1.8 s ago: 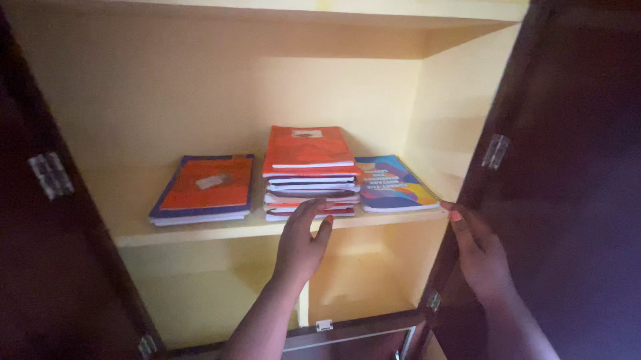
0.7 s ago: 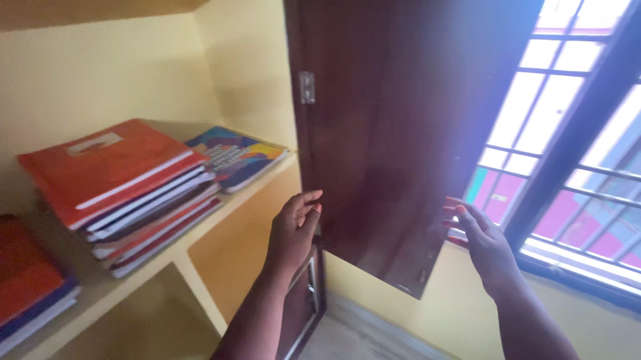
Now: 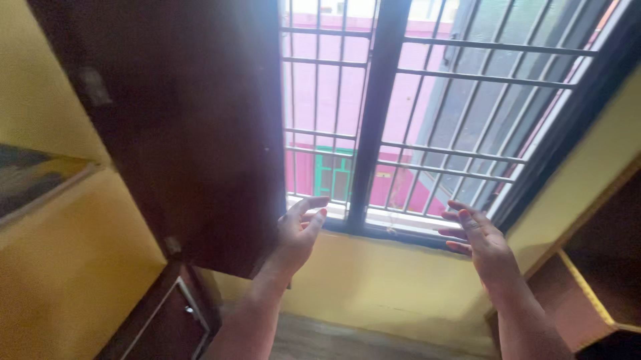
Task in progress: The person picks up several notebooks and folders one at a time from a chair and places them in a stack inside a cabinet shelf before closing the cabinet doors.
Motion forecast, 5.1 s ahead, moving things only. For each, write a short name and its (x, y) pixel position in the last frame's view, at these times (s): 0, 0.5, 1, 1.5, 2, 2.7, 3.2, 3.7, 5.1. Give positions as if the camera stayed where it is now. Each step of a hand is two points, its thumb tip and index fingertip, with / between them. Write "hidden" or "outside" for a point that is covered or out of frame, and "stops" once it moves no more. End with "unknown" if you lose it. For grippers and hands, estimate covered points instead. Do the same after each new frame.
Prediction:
left hand: (323, 211)/(326, 197) (451, 208)/(453, 197) (491, 214)/(500, 211) (550, 271)/(566, 270) outside outside outside outside outside
right hand: (467, 213)/(450, 203) (632, 256)/(604, 246) outside outside outside outside outside outside outside

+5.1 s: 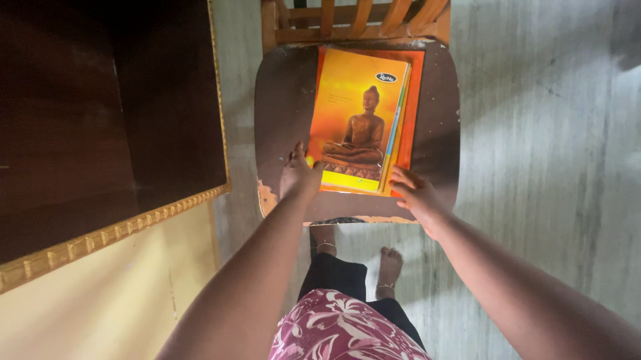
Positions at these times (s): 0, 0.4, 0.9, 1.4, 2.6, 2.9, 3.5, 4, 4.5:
orange and yellow Buddha notebook: (358, 120) (348, 143) (321, 187) (335, 215) (357, 246) (334, 252) (215, 258) (86, 217) outside
left hand: (321, 163)/(297, 139) (308, 189)/(293, 167) (305, 229)/(296, 214) (304, 265)/(304, 245) (323, 294)/(319, 254) (306, 313)/(290, 261) (190, 321)/(173, 269) (78, 289)/(35, 238) outside
right hand: (394, 184)/(395, 166) (384, 216)/(385, 198) (391, 234)/(391, 221) (397, 242)/(376, 246) (407, 266)/(390, 234) (388, 272)/(369, 230) (277, 259)/(260, 230) (170, 207)/(148, 180) (41, 138)/(23, 135)

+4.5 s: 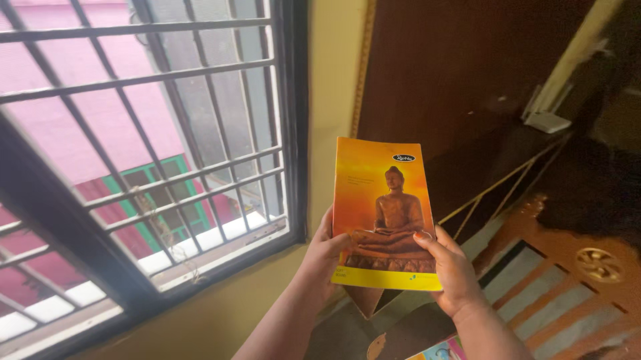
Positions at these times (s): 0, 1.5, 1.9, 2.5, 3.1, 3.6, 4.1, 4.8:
orange and yellow Buddha notebook: (384, 212) (200, 270) (177, 294) outside hidden hidden hidden hidden
left hand: (351, 245)/(349, 198) (168, 336)/(146, 274) (147, 351)/(120, 309) outside unknown
right hand: (420, 234)/(409, 219) (256, 270)/(237, 245) (234, 276)/(206, 250) (195, 310)/(147, 297) outside unknown

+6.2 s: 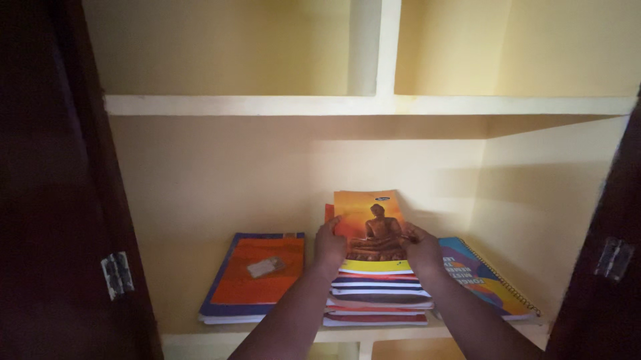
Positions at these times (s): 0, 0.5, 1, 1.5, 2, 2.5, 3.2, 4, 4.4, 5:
orange and yellow Buddha notebook: (372, 230) (370, 236) (391, 252) (391, 252) (391, 252) (391, 252) (391, 252) hidden hidden hidden
left hand: (340, 237)/(340, 212) (345, 243)/(350, 224) (353, 252)/(354, 234) (377, 332)/(372, 302) outside/(413, 330) (462, 356)/(456, 324) outside unknown
right hand: (402, 241)/(404, 225) (409, 248)/(403, 225) (433, 262)/(433, 239) (517, 341)/(513, 309) outside outside unknown

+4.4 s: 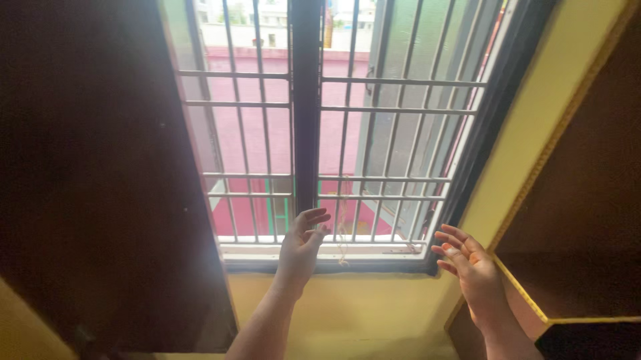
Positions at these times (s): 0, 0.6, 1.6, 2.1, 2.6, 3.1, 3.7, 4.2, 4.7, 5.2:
left hand: (323, 228)/(325, 211) (386, 220)/(396, 208) outside/(570, 351) outside outside outside outside outside outside outside
right hand: (449, 247)/(443, 230) (526, 297)/(530, 278) outside outside outside outside outside outside outside outside

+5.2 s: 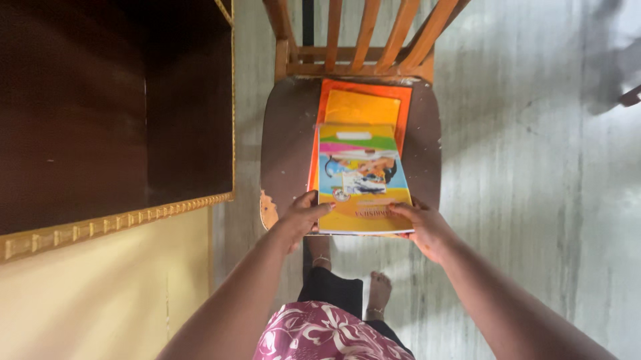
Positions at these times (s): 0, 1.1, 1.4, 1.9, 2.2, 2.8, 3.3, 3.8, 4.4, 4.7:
yellow multicolored school notebook: (362, 178) (349, 179) (331, 168) (313, 196) (267, 201) (192, 229) (72, 242) (37, 342) outside hidden
left hand: (334, 206)/(334, 202) (319, 189)/(339, 183) (293, 186)/(314, 175) (265, 226)/(280, 197) (187, 230)/(248, 210) (100, 302)/(169, 250) outside/(46, 280) outside unknown
right hand: (393, 206)/(387, 197) (391, 211)/(378, 191) (383, 206)/(368, 171) (378, 200)/(358, 184) (333, 205)/(315, 182) (263, 212)/(249, 187) (155, 194)/(136, 172) (107, 258)/(81, 250) outside outside

